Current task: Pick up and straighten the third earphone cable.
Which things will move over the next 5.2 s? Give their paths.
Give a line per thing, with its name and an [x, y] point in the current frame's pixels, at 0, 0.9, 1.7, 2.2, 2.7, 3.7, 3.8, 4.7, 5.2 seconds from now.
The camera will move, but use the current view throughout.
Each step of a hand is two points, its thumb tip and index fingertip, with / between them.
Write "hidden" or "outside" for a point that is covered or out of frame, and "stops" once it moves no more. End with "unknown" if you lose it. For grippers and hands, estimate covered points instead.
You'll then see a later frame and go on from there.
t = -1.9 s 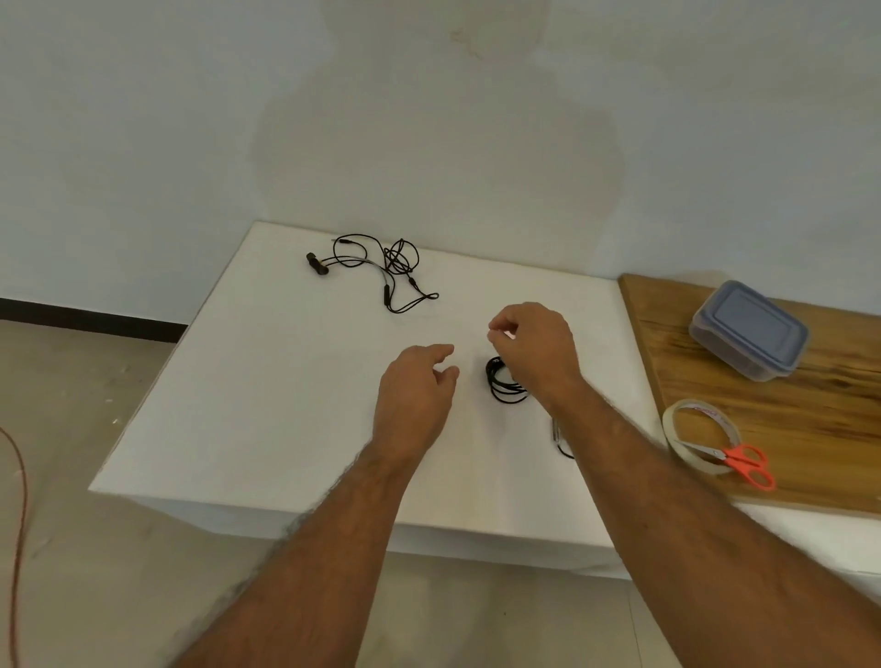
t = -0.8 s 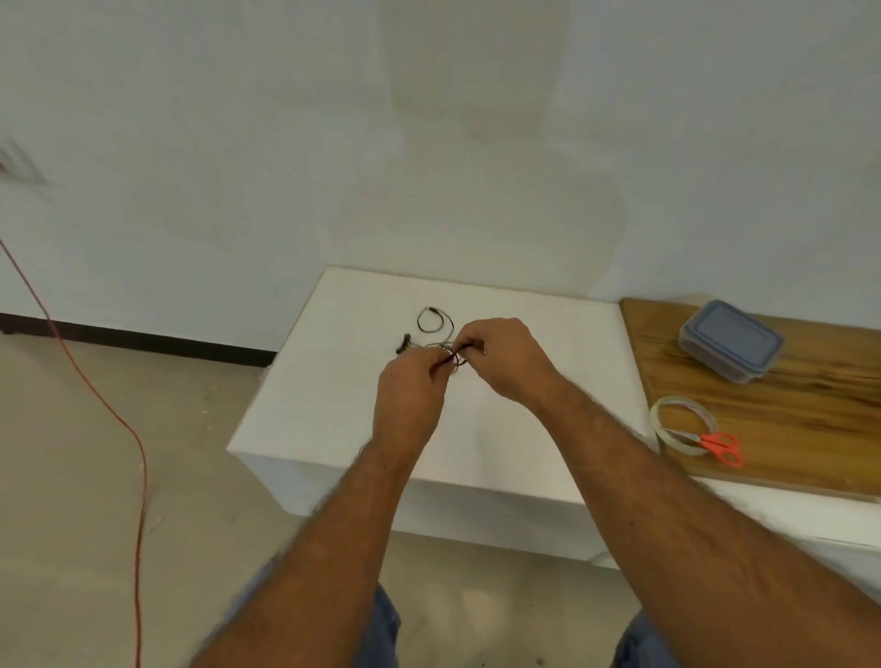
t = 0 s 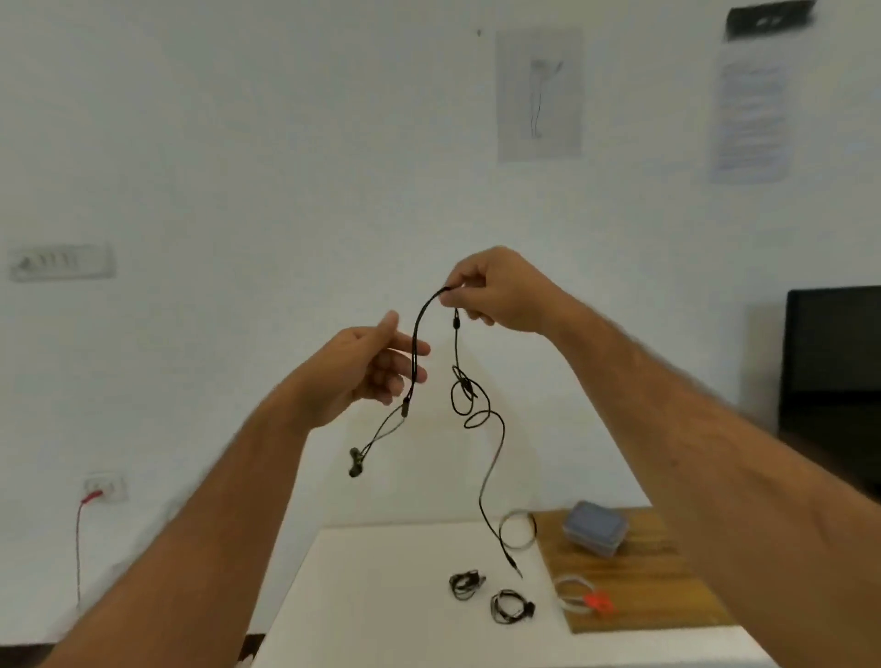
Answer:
black wired earphones: [457, 369] [495, 301] [472, 308] [474, 316] [486, 334] [477, 337] [475, 343] [467, 311] [474, 301]
left hand: [398, 313]/[427, 352] [428, 326]/[433, 330] [425, 301]/[435, 316] [469, 306]/[442, 336] [369, 350]/[338, 370] [427, 388]/[423, 369] [451, 374]/[435, 352] [478, 323]/[471, 308] [466, 315]/[480, 302]
right hand: [446, 296]/[450, 301] [612, 311]/[587, 317] [508, 307]/[510, 321] [475, 328]/[482, 336] [529, 325]/[519, 328] [503, 325]/[509, 347] [495, 335]/[500, 358] [486, 297]/[480, 319] [492, 285]/[480, 310]

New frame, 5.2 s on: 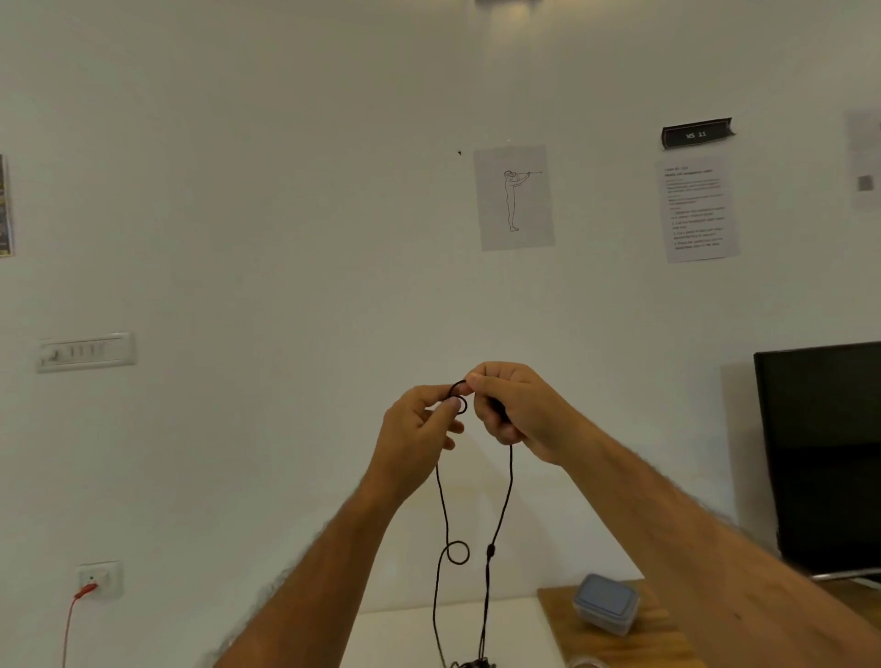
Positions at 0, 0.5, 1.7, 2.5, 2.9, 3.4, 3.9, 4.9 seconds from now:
black wired earphones: [458, 390] [446, 408] [463, 395] [455, 408] [510, 364] [525, 423] [515, 418] [461, 437]
left hand: [453, 399]/[465, 388] [442, 422]/[440, 426] [436, 400]/[447, 422] [450, 396]/[448, 427] [378, 392]/[372, 420] [439, 353]/[443, 384] [456, 350]/[469, 389] [468, 253]/[496, 278]
right hand: [473, 375]/[464, 395] [462, 392]/[456, 416] [479, 396]/[482, 408] [455, 406]/[460, 413] [556, 355]/[558, 364] [463, 354]/[466, 360] [473, 320]/[475, 331] [437, 304]/[433, 316]

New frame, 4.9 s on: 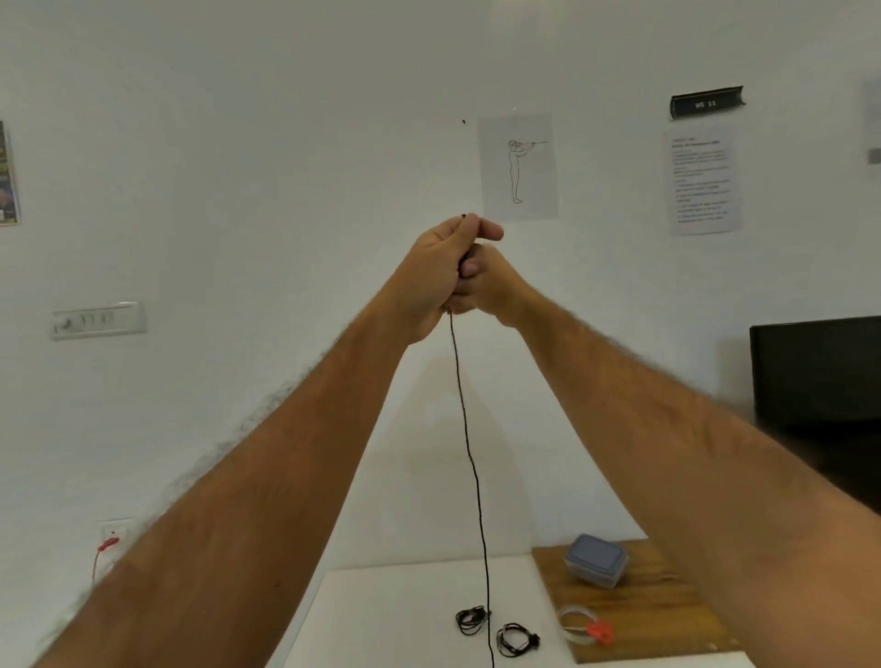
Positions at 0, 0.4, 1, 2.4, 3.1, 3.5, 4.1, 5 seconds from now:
black wired earphones: [461, 393] [449, 406] [510, 382] [487, 407] [540, 358] [512, 347] [448, 323] [475, 337]
left hand: [470, 217]/[496, 241] [416, 235]/[439, 240] [418, 283]/[432, 290] [435, 230]/[462, 242] [453, 265]/[470, 306] [475, 258]/[479, 298] [449, 242]/[479, 261] [480, 292]/[490, 341]
right hand: [440, 268]/[435, 280] [409, 341]/[399, 360] [444, 318]/[442, 341] [440, 336]/[426, 358] [468, 287]/[474, 291] [480, 267]/[472, 278] [452, 343]/[439, 359] [491, 305]/[486, 311]

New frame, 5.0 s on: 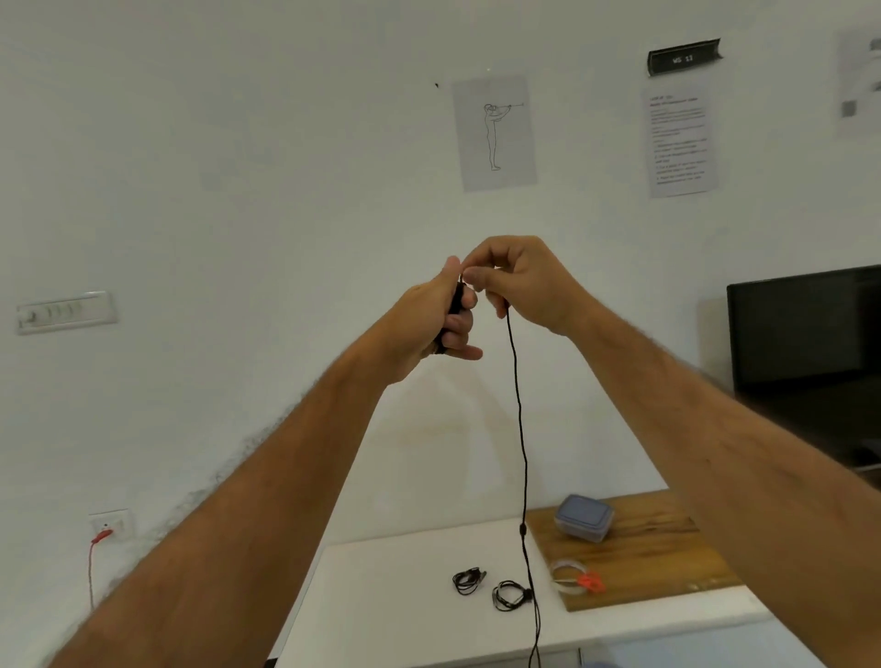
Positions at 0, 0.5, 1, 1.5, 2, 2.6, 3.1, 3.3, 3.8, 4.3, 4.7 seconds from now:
black wired earphones: [456, 303] [442, 298] [429, 309] [451, 304] [457, 291] [433, 302] [452, 331] [449, 334] [457, 330] [456, 329] [433, 305]
left hand: [458, 257]/[471, 306] [440, 255]/[460, 270] [432, 262]/[457, 283] [457, 268]/[464, 305] [462, 264]/[497, 285] [433, 243]/[456, 245] [455, 263]/[498, 332] [458, 266]/[490, 340] [474, 283]/[472, 327] [453, 254]/[472, 275] [427, 250]/[457, 260]
right hand: [470, 270]/[465, 277] [441, 331]/[440, 355] [449, 324]/[457, 339] [464, 271]/[470, 274] [460, 285]/[451, 294] [435, 354]/[423, 375] [467, 328]/[464, 336] [462, 325]/[460, 323] [475, 308]/[471, 301] [453, 303]/[446, 309] [437, 353]/[422, 362]

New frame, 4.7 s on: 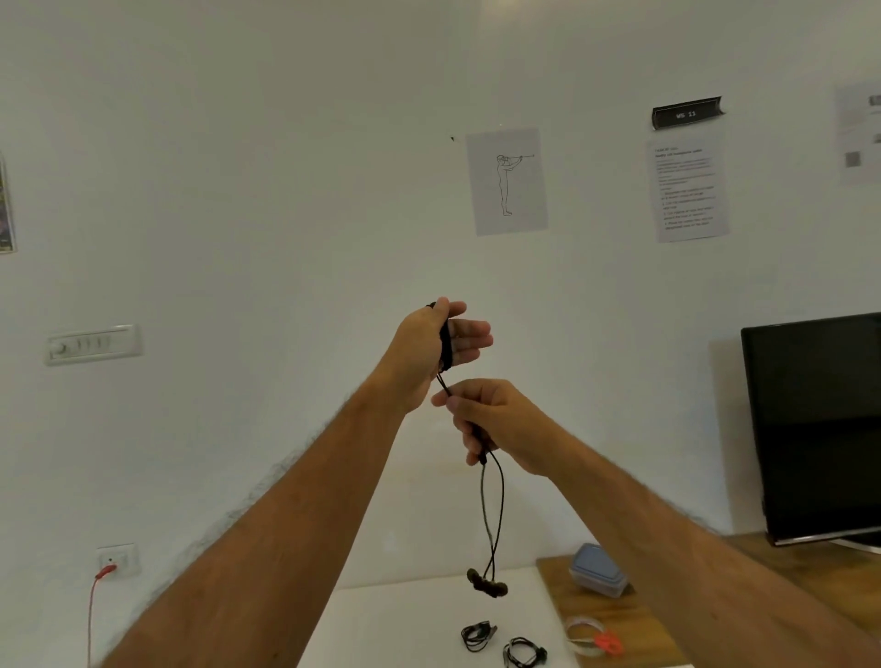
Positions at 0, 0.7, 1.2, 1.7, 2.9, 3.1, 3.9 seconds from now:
black wired earphones: [446, 351] [451, 391] [468, 355] [460, 359] [439, 377] [439, 385] [432, 393]
left hand: [441, 299]/[470, 309] [462, 340]/[481, 396] [474, 322]/[478, 360] [443, 300]/[485, 337] [415, 338]/[452, 351] [421, 345]/[451, 356] [415, 361]/[435, 363]
right hand: [449, 399]/[434, 406] [477, 370]/[469, 370] [491, 335]/[478, 332] [465, 357]/[459, 367] [452, 396]/[465, 346] [444, 400]/[462, 354] [435, 402]/[442, 398]

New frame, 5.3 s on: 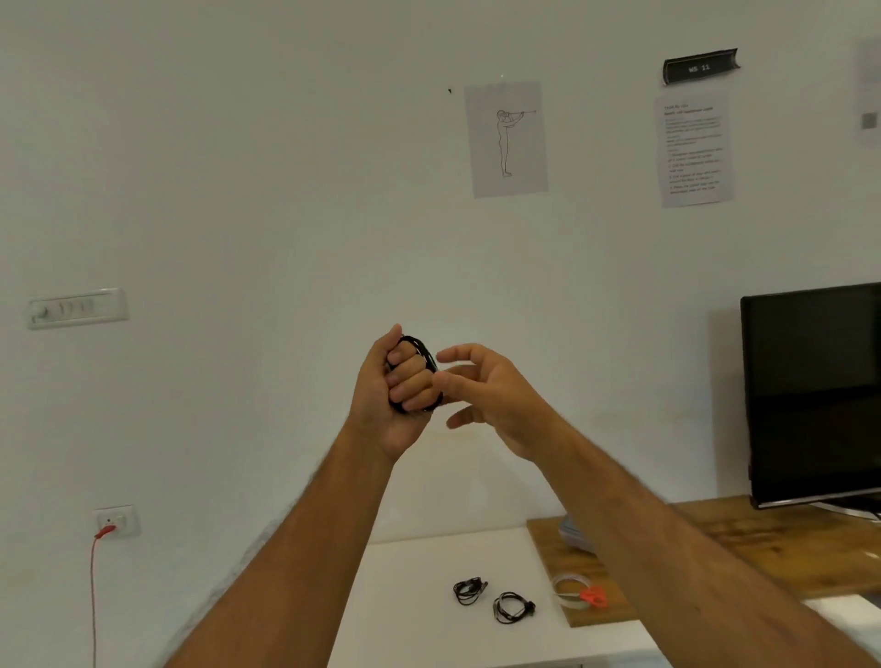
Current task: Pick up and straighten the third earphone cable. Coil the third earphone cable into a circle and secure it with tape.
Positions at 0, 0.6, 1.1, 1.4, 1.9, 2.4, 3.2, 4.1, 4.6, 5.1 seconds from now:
black wired earphones: [416, 369] [418, 395] [413, 497] [415, 559] [422, 580] [416, 599] [421, 613] stops
left hand: [401, 329]/[397, 365] [397, 349]/[402, 392] [390, 464]/[400, 498] [386, 537]/[418, 562] [398, 597]/[425, 605] [406, 605]/[411, 615] [412, 616]/[416, 627] [411, 616]/[411, 640] [409, 611]/[406, 617] [410, 614]/[407, 620]
right hand: [432, 374]/[433, 364] [431, 392]/[427, 408] [425, 485]/[426, 496] [428, 545]/[428, 558] [434, 568]/[435, 581] [425, 591]/[428, 605] [432, 612]/[440, 614] [432, 601]/[436, 617] [431, 605]/[435, 615] [434, 612]/[437, 626]

